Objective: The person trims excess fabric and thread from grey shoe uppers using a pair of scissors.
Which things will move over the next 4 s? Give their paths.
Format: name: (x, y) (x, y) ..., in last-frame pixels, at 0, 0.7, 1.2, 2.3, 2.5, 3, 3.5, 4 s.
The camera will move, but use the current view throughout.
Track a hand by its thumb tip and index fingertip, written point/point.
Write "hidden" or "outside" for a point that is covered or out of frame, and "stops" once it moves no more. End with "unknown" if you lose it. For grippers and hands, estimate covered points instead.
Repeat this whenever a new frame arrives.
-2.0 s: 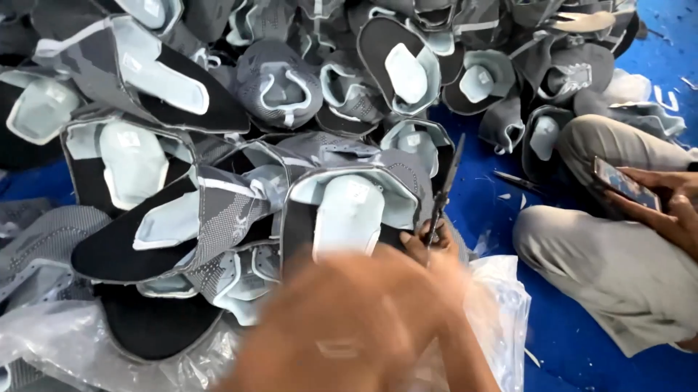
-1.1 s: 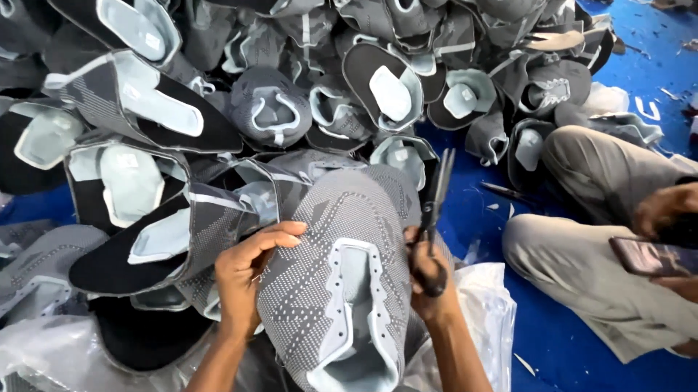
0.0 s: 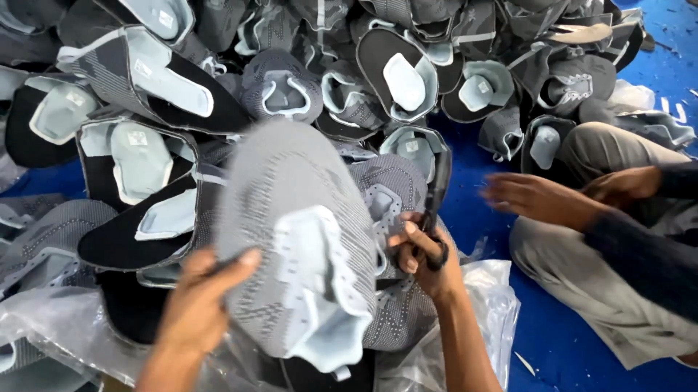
black-handled scissors: (434, 201) (394, 203) (400, 204) (402, 175) (384, 182) (351, 199) (348, 203) (349, 207)
grey knit shoe upper: (297, 245) (385, 38) stops
grey knit shoe upper: (174, 223) (174, 223) (261, 113) (322, 161) (322, 158) (308, 162) (304, 167) (306, 170)
left hand: (250, 259)/(260, 245) (167, 202)/(127, 174) (282, 196)/(275, 185) (311, 211)/(322, 184) (298, 197)/(295, 145) (305, 189)/(298, 166) (282, 175)/(278, 169) (301, 201)/(301, 184)
right hand: (412, 227)/(404, 216) (372, 241)/(380, 222) (374, 240)/(384, 224) (354, 219)/(381, 205) (337, 222)/(364, 206) (316, 239)/(337, 212) (314, 244)/(335, 222) (315, 247)/(336, 220)

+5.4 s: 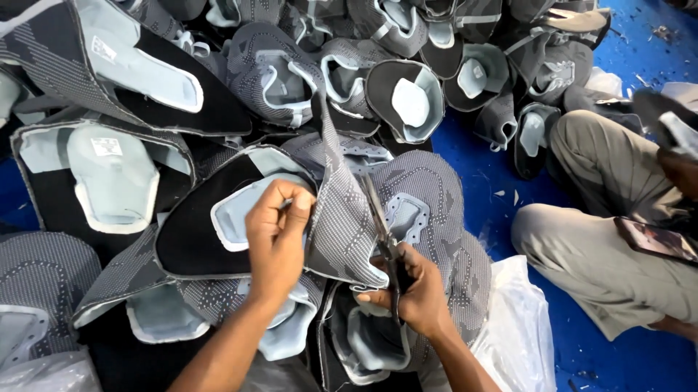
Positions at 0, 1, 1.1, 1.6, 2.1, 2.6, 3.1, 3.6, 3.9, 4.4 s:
black-handled scissors: (386, 242) (385, 250) (383, 244) (377, 242) (401, 226) (401, 240) (461, 128) (437, 227) (442, 235) (468, 212)
grey knit shoe upper: (340, 209) (327, 210) (327, 208) (327, 209) (334, 211) (336, 194) (326, 180) (316, 183) stops
left hand: (310, 195)/(309, 208) (283, 206)/(289, 201) (285, 205)/(290, 201) (280, 204)/(288, 201) (288, 212)/(295, 208) (259, 187)/(271, 184) (333, 210)/(335, 206) (303, 203)/(312, 196) (300, 202)/(311, 201) (309, 203)/(316, 207)
right hand: (358, 299)/(376, 267) (402, 288)/(422, 243) (405, 285)/(419, 241) (387, 283)/(408, 245) (389, 280)/(418, 241) (371, 268)/(392, 245) (407, 191)/(432, 173) (410, 256)/(455, 220) (431, 270)/(469, 225) (439, 256)/(478, 224)

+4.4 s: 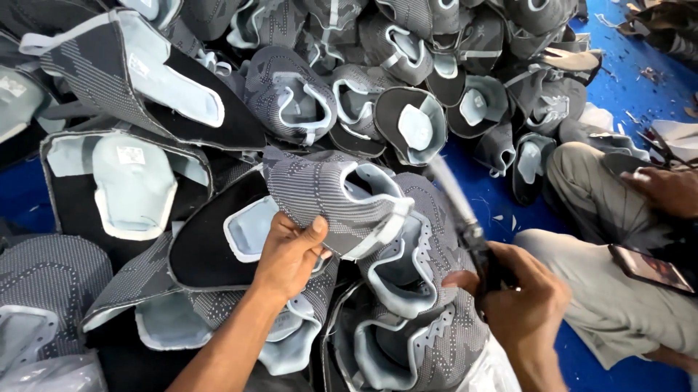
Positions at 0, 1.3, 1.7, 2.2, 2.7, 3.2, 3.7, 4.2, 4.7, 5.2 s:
black-handled scissors: (472, 235) (459, 220) (511, 289) (455, 259) (464, 265) (474, 288) (487, 323) (485, 319) stops
grey knit shoe upper: (333, 201) (361, 221) (338, 210) (341, 229) (344, 228) (364, 230) (373, 235) (372, 239) (376, 240) (379, 239)
left hand: (320, 220)/(327, 224) (359, 269)/(341, 184) (428, 279)/(402, 198) (443, 294)/(422, 253) (415, 312)/(421, 303) (406, 317)/(411, 314) (409, 319)/(417, 318) (412, 325)/(416, 324) (413, 328)/(419, 326) (414, 334)/(421, 331)
right hand: (444, 276)/(482, 247) (405, 278)/(426, 253) (448, 322)/(476, 287) (427, 297)/(443, 283) (427, 303)/(444, 287) (445, 332)/(459, 302) (498, 345)/(517, 312) (514, 340)/(516, 306) (519, 320)/(517, 294) (524, 314)/(511, 293)

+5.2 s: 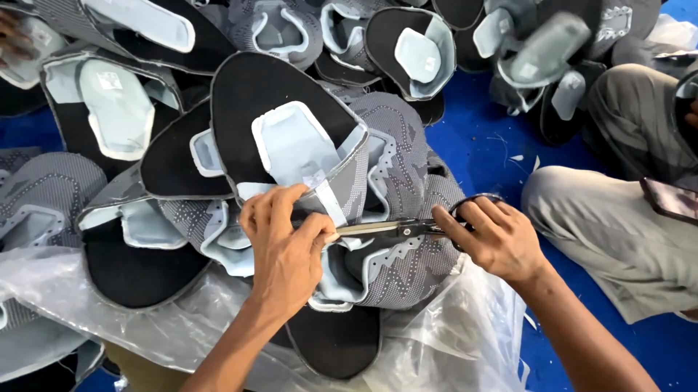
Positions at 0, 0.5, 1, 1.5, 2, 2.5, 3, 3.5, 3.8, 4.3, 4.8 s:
black-handled scissors: (408, 229) (423, 243) (412, 208) (378, 166) (421, 171) (407, 173) (410, 211) (408, 229) (402, 217) (412, 237) (395, 244)
grey knit shoe upper: (291, 147) (289, 159) (289, 159) (302, 159) (323, 164) (335, 164) (338, 173) (342, 182) (340, 181) (347, 185) (345, 183)
left hand: (327, 236)/(327, 230) (246, 196)/(242, 195) (306, 268)/(278, 254) (312, 240)/(284, 221) (315, 216)/(302, 197) (303, 211)/(294, 206) (304, 202)/(297, 201) (315, 217)/(309, 214) (311, 224)/(309, 220) (302, 210)/(297, 214) (304, 211)/(298, 215)
right hand: (454, 229)/(436, 206) (437, 259)/(448, 233) (388, 237)/(422, 205) (345, 219)/(366, 195) (364, 220)/(391, 204) (359, 220)/(386, 210) (386, 243)/(427, 210) (400, 262)/(441, 223) (400, 261)/(435, 218) (409, 280)/(441, 233) (421, 280)/(433, 234)

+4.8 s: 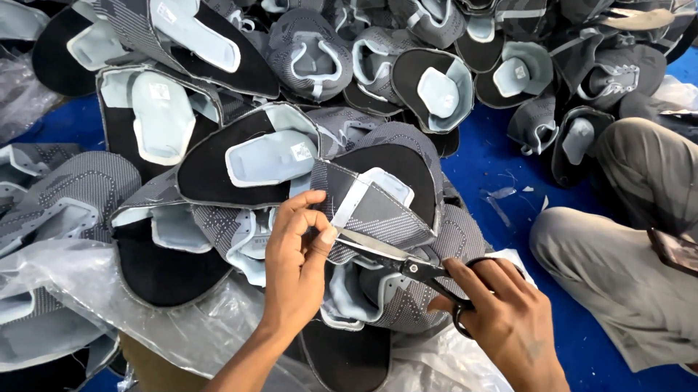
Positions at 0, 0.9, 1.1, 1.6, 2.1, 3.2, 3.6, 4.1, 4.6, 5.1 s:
black-handled scissors: (413, 268) (450, 262) (447, 209) (426, 197) (436, 214) (457, 197) (456, 191) (418, 185) (410, 190) (414, 170)
grey knit shoe upper: (373, 205) (370, 203) (373, 204) (367, 200) (379, 185) (381, 192) (379, 194) (360, 199) stops
left hand: (332, 228)/(326, 231) (320, 230)/(320, 232) (325, 241)/(323, 241) (305, 234)/(297, 218) (360, 229)/(356, 221) (362, 233)/(352, 230) (370, 235)/(359, 201) (340, 241)/(349, 224) (347, 241)/(346, 230) (338, 233)/(331, 227)
right hand: (436, 306)/(451, 262) (431, 300)/(465, 265) (413, 252)/(447, 225) (384, 247)/(411, 228) (378, 254)/(406, 239) (396, 244)/(423, 232) (399, 237)/(425, 224) (378, 236)/(408, 218) (372, 238)/(407, 222) (383, 225)/(408, 202)

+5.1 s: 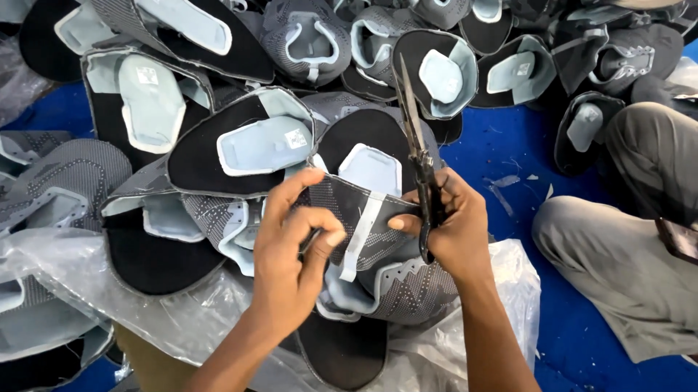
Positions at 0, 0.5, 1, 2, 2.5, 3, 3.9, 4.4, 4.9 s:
black-handled scissors: (422, 163) (422, 165) (442, 266) (440, 255) (445, 182) (450, 191) (450, 191) (468, 201) (455, 187)
grey knit shoe upper: (363, 191) (366, 192) (373, 191) (368, 193) (367, 209) (359, 222) (339, 231) (347, 213) (336, 219)
left hand: (341, 230)/(334, 224) (362, 235)/(353, 231) (352, 218)/(345, 216) (320, 216)/(313, 209) (330, 218)/(310, 188) (307, 229)/(306, 214) (289, 257)/(299, 243) (318, 262)/(312, 228) (308, 239)/(308, 221)
right hand: (389, 221)/(415, 197) (390, 224)/(415, 199) (426, 300)/(466, 257) (433, 281)/(462, 253) (416, 222)/(432, 215) (417, 237)/(433, 221) (401, 240)/(418, 221) (410, 251)/(437, 233) (409, 234)/(427, 218)

